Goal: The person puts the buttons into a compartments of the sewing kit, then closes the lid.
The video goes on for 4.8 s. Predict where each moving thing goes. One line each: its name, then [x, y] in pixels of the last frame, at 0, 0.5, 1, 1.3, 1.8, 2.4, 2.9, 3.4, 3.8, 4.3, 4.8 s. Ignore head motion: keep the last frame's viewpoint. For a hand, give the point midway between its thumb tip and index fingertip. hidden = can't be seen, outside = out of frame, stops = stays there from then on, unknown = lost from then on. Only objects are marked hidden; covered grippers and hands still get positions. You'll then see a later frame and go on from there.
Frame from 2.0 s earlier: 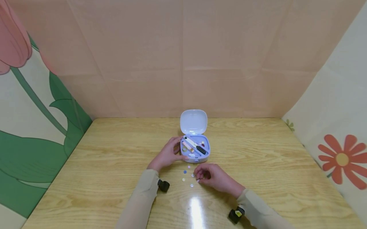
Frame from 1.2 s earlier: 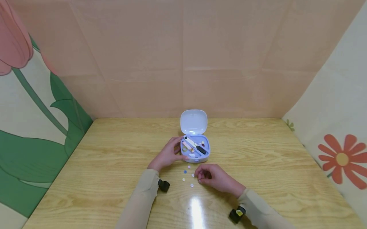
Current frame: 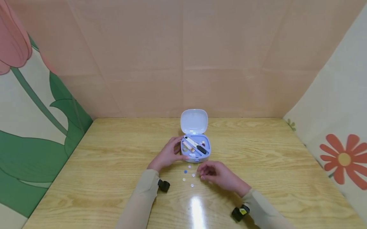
pale pink button: [201, 177] [206, 168] [209, 162] [209, 158] [210, 153] [210, 145] [205, 142] [203, 142] stops
right hand: [207, 176] [212, 166] [216, 160] [216, 156] [218, 150] [218, 142] [214, 140] [211, 139] stops

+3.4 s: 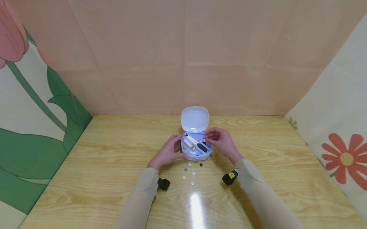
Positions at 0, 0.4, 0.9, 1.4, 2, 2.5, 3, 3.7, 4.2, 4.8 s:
right hand: [212, 138] [211, 138] [211, 138] [212, 139] [214, 139] [216, 140] [219, 142] [220, 149] [219, 155] [216, 162]

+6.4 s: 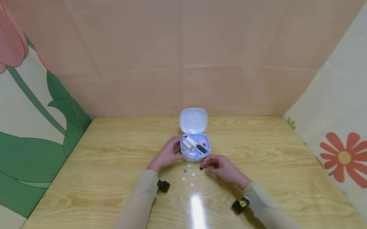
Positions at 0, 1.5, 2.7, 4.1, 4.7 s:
black button: [201, 169] [202, 172] [205, 171] [210, 160] [209, 152]
right hand: [210, 169] [208, 171] [212, 170] [217, 158] [216, 148]

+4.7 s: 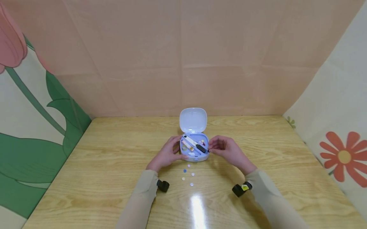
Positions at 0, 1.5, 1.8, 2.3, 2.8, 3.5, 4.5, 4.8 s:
black button: [209, 151] [204, 140] [203, 141] stops
right hand: [216, 148] [212, 138] [211, 138] [211, 138] [212, 139] [213, 142] [215, 147] [213, 151]

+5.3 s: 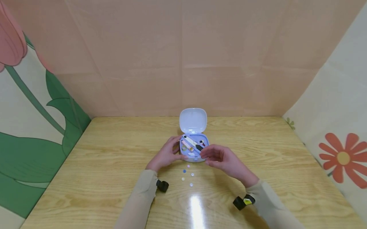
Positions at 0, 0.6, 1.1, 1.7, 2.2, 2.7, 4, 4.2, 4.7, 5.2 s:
right hand: [210, 158] [209, 164] [204, 172] [199, 180] [198, 182] stops

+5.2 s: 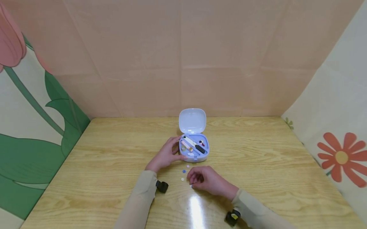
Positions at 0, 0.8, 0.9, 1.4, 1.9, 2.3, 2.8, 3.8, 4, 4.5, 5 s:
white button: [191, 186] [192, 186] [192, 185] [192, 186] [193, 184] [194, 183] [196, 177] [205, 159] [205, 156] [207, 146] [207, 141]
right hand: [197, 184] [197, 185] [197, 186] [197, 186] [198, 185] [200, 182] [202, 177] [212, 158] [213, 155] [215, 146] [215, 140]

